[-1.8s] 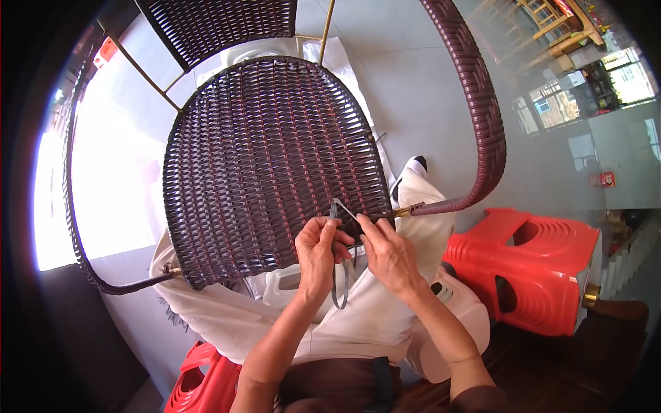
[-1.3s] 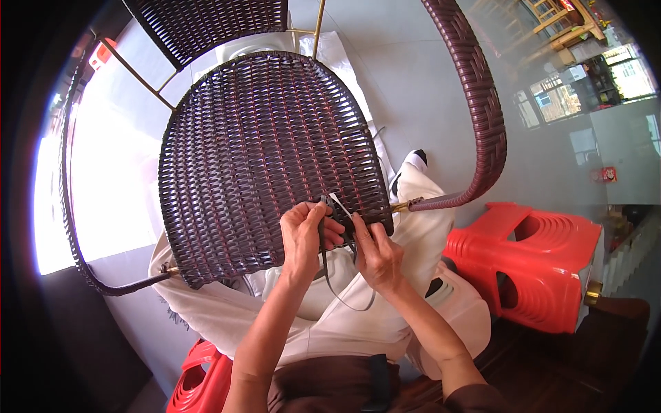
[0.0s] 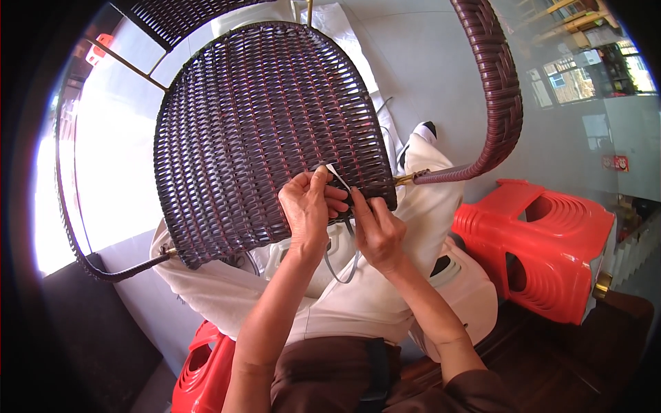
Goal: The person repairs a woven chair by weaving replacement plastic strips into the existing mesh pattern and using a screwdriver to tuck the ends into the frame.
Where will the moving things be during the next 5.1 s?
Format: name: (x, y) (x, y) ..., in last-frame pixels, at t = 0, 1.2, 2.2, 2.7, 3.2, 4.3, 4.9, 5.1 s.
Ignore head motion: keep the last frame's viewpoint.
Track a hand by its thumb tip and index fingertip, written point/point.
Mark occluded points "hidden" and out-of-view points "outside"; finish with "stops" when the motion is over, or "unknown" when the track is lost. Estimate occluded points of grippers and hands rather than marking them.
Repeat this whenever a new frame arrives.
screwdriver with yellow and black handle: (350, 189) (355, 177) (352, 179) (351, 179) (352, 180) (353, 170) (351, 175) (352, 175)
dark plastic weaving strip: (333, 271) (354, 253) (354, 254) (351, 255) (359, 251) (358, 258) (352, 261) (352, 257)
left hand: (321, 167)/(331, 180) (329, 175)/(340, 180) (328, 174)/(339, 179) (326, 167)/(338, 176) (329, 177)/(339, 183) (331, 184)/(340, 191) (330, 187)/(339, 194) (333, 187)/(333, 199)
right hand: (364, 213)/(356, 189) (368, 193)/(362, 175) (365, 201)/(357, 177) (365, 198)/(357, 178) (364, 200)/(357, 178) (365, 188)/(360, 168) (362, 196)/(355, 173) (361, 195)/(356, 172)

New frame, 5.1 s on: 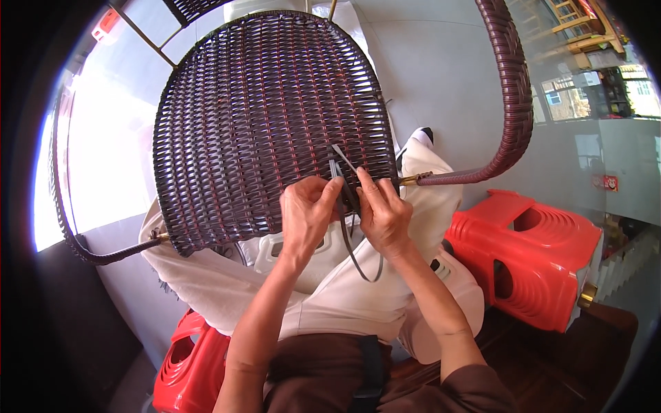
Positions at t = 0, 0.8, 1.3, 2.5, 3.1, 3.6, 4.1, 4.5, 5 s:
screwdriver with yellow and black handle: (356, 171) (356, 171) (355, 170) (356, 170) (356, 170) (377, 156) (334, 128) (338, 119) outside
dark plastic weaving strip: (351, 253) (350, 248) (352, 250) (353, 253) (360, 246) (356, 244) (344, 246) (341, 243) (333, 116)
left hand: (337, 181)/(335, 194) (320, 178)/(326, 147) (323, 179)/(323, 145) (335, 182)/(343, 189) (334, 172)/(342, 180) (339, 179)/(344, 189) (343, 215)/(346, 218) (342, 228)/(345, 226) (344, 199)/(351, 199)
right hand: (363, 192)/(361, 168) (363, 192)/(362, 169) (363, 189)/(362, 167) (361, 190)/(360, 169) (363, 191)/(361, 168) (370, 168)/(379, 164) (330, 141)/(334, 133) (330, 136)/(338, 130) outside

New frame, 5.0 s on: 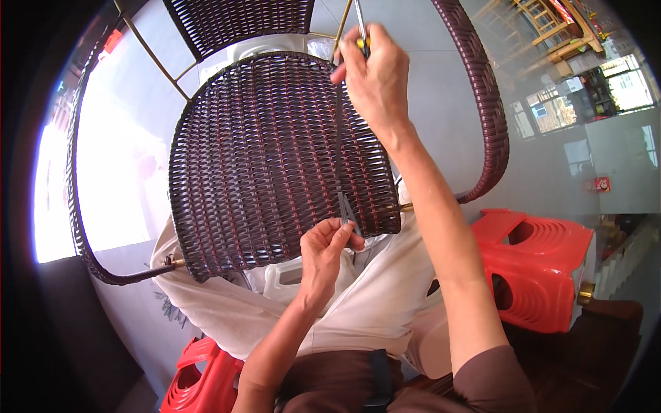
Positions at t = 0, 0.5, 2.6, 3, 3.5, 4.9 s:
screwdriver with yellow and black handle: (362, 33) (390, 132) (319, 56) (334, 57) (374, 171) (366, 171)
dark plastic weaving strip: (340, 155) (336, 170) (318, 130) (298, 117) (300, 119) (265, 116)
left hand: (351, 227)/(356, 226) (345, 221)/(351, 220) (321, 176)/(312, 167) (318, 163)/(312, 170) (316, 154)/(311, 162) unknown
right hand: (342, 42)/(348, 48) (364, 134)/(367, 137) (305, 69)/(305, 77) (316, 67)/(317, 75) (356, 176)/(360, 180) (350, 176)/(352, 179)

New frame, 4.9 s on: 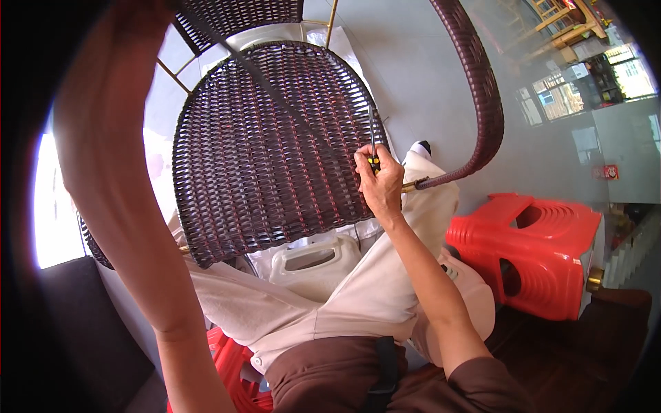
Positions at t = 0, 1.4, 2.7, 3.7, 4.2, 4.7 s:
screwdriver with yellow and black handle: (374, 151) (354, 235) (388, 184) (376, 167) (363, 163) (365, 167)
dark plastic weaving strip: (271, 91) (316, 190) (350, 171) (353, 241) (351, 244) (350, 246)
right hand: (358, 156)/(361, 159) (344, 236)/(345, 230) (370, 194)/(368, 175) (375, 175)/(373, 153) (374, 177)/(368, 159) (375, 180)/(368, 162)

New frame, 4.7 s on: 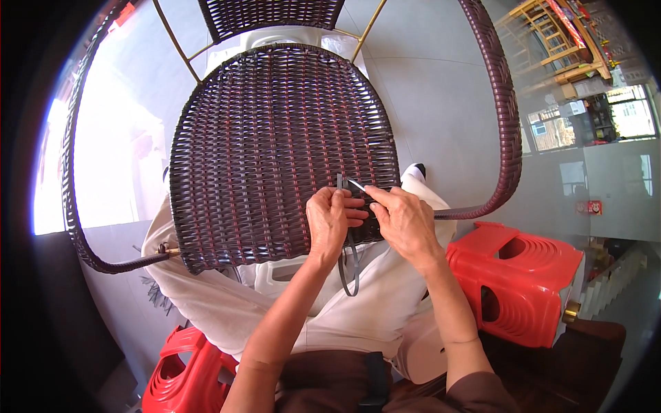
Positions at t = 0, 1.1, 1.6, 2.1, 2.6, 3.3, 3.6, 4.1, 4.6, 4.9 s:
dark plastic weaving strip: (343, 268) (341, 272) (341, 270) (344, 267) (350, 261) (367, 252) (360, 255) stops

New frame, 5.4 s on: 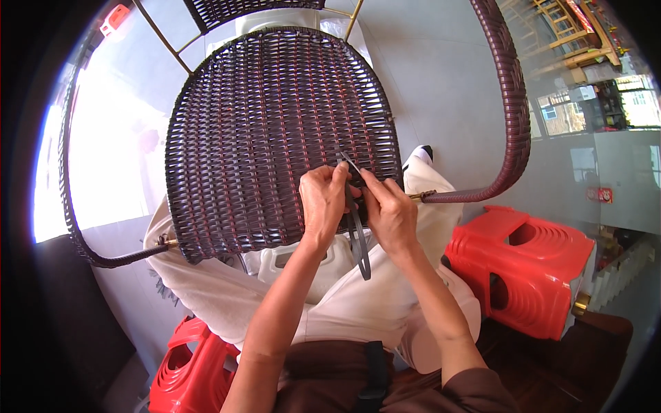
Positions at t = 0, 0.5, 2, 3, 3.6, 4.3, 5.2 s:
screwdriver with yellow and black handle: (360, 172) (362, 164) (359, 166) (361, 168) (361, 166) (360, 168) (392, 186)
dark plastic weaving strip: (357, 246) (354, 243) (354, 235) (356, 238) (353, 239) (354, 240) (354, 229)
left hand: (343, 164)/(350, 178) (344, 169)/(350, 180) (324, 172)/(331, 149) (347, 185)/(351, 198) (345, 177)/(352, 185) stops
right hand: (370, 190)/(367, 169) (371, 180)/(367, 162) (369, 186)/(365, 166) (368, 186)/(366, 165) (368, 185)/(367, 165) (368, 186)/(365, 165) (380, 189)/(389, 172)

